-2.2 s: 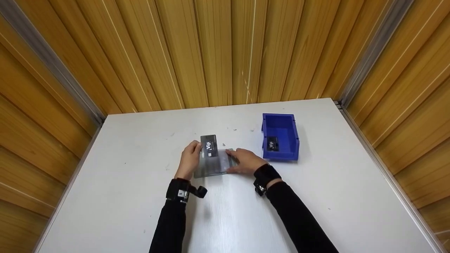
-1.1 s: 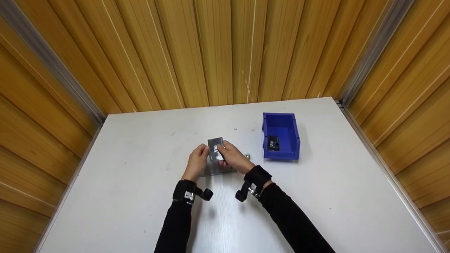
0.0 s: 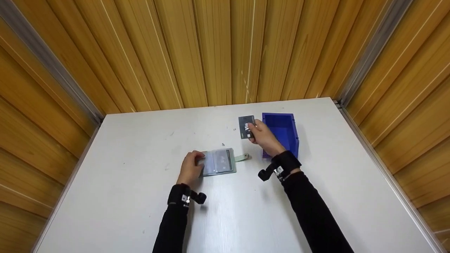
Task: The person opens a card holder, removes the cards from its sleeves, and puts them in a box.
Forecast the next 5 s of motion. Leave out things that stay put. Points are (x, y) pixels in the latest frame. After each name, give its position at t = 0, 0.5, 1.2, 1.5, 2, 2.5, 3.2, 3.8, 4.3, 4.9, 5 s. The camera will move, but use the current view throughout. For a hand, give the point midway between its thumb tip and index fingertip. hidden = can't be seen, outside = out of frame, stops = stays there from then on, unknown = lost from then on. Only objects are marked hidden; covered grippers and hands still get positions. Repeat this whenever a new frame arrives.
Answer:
black VIP card: (247, 127) (274, 123) (273, 135) (272, 139) (272, 141) stops
right hand: (252, 128) (279, 124) (278, 136) (276, 141) (277, 141) (279, 142) (280, 141) (250, 127) (227, 154) (225, 161) (226, 163)

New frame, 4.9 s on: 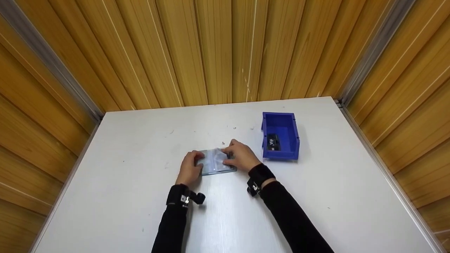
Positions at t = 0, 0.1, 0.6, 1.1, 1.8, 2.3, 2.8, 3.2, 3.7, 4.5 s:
left hand: (206, 163) (206, 163) (206, 157) (206, 152) (205, 158) (206, 160) (215, 158) (218, 161) (219, 158) (221, 162)
right hand: (225, 159) (226, 161) (225, 157) (214, 163) (224, 162) (230, 160) stops

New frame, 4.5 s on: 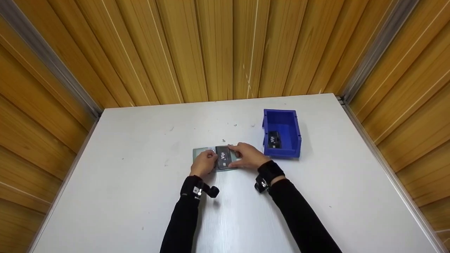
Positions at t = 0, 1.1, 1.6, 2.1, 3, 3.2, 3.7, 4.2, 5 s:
black VIP card: (223, 157) hidden (208, 144) (209, 141) (214, 144) (217, 145) (219, 145) (222, 144) (255, 125)
right hand: (231, 158) (231, 159) (231, 159) (231, 159) (226, 141) (225, 142) (223, 144) (227, 143) (260, 124)

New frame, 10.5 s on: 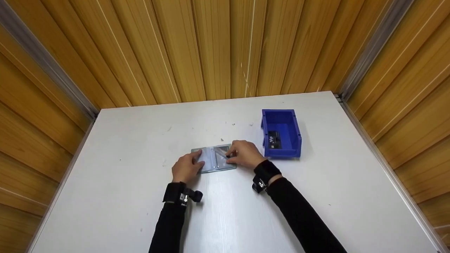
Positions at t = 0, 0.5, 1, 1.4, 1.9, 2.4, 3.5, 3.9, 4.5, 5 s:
black VIP card: hidden (223, 158) (223, 158) (223, 158) (223, 158) (223, 158) (224, 157) (223, 156) (218, 156) (209, 154)
left hand: (206, 159) (205, 146) (212, 149) (207, 159) (206, 160) (205, 160) (216, 158) (219, 161) (214, 160) (206, 158)
right hand: (229, 161) (225, 154) (217, 160) (217, 161) (227, 157) (233, 157) stops

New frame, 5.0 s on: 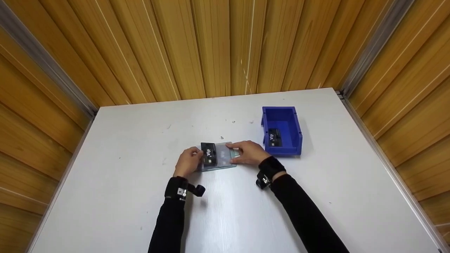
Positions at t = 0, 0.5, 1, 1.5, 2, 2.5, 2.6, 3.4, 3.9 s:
black VIP card: (209, 153) (206, 143) (207, 136) (208, 138) (215, 141) (216, 143) (216, 143) (231, 131) (260, 119)
left hand: (206, 157) (203, 147) (204, 141) (205, 143) (211, 145) (214, 148) (214, 148) (209, 152) (209, 155)
right hand: (231, 156) (231, 156) (231, 156) (232, 139) (222, 139) (219, 140) (219, 140) (236, 130) (263, 118)

